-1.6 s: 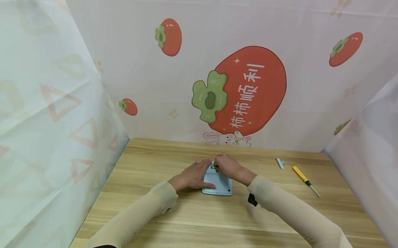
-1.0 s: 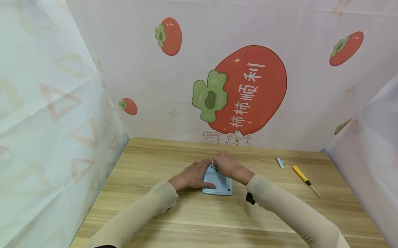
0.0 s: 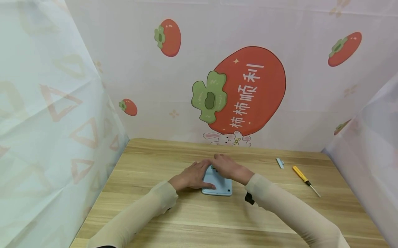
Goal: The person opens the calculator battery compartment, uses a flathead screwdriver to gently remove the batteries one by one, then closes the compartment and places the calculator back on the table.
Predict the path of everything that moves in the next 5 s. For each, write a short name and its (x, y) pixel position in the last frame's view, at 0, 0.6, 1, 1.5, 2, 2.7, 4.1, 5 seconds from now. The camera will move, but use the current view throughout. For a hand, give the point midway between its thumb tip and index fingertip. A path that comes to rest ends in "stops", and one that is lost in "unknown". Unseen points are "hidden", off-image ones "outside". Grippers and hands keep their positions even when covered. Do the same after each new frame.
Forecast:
green and gold battery: (213, 166) (214, 162) (214, 160) (217, 161) (220, 162) (225, 161) (242, 161) (253, 161)
right hand: (210, 167) (211, 164) (211, 162) (214, 162) (216, 161) (221, 159) (238, 159) (249, 160)

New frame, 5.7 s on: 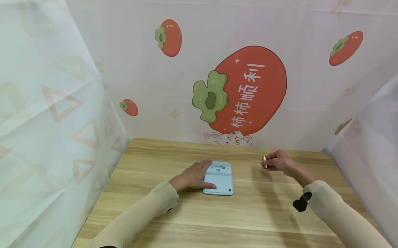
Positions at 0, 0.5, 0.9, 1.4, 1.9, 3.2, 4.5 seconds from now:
green and gold battery: (265, 163) (274, 164) (280, 164) (287, 166) (291, 168) stops
right hand: (262, 162) (271, 165) (278, 168) (289, 170) (293, 174) stops

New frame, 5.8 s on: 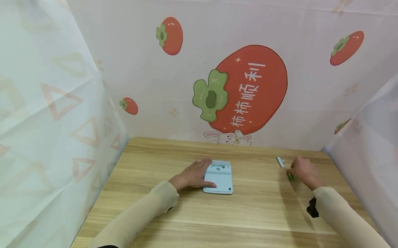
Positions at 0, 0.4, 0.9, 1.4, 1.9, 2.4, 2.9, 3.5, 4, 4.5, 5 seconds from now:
right hand: (290, 173) (289, 173) (287, 176) (287, 173) (284, 168) (283, 165) (282, 166) (279, 166) (279, 164) stops

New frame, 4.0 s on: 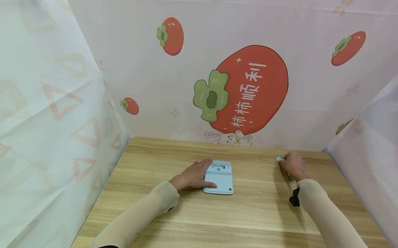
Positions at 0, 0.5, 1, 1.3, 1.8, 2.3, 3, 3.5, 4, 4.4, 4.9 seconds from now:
light blue battery cover: (280, 160) (279, 160) (277, 159) (275, 159) (275, 160) (271, 158) (255, 158) (245, 159) (236, 161) (227, 163) (219, 163)
right hand: (280, 164) (279, 163) (278, 163) (277, 161) (274, 161) (269, 160) (253, 160) (243, 162) (233, 164) (226, 165) (219, 166)

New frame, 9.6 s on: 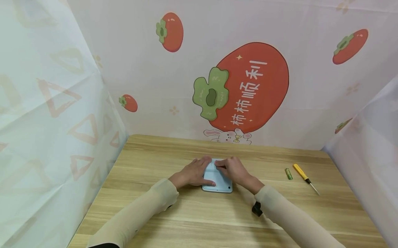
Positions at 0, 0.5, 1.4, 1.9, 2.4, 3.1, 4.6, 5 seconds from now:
light blue calculator: (218, 176) (218, 176) (218, 176) (218, 176) (218, 176) (216, 174) (217, 162) (219, 161)
left hand: (211, 172) (211, 172) (214, 183) (212, 187) (210, 185) (208, 182) (205, 172) (209, 169)
right hand: (212, 166) (213, 166) (221, 162) (220, 163) (221, 162) (226, 163) (223, 154) (225, 151)

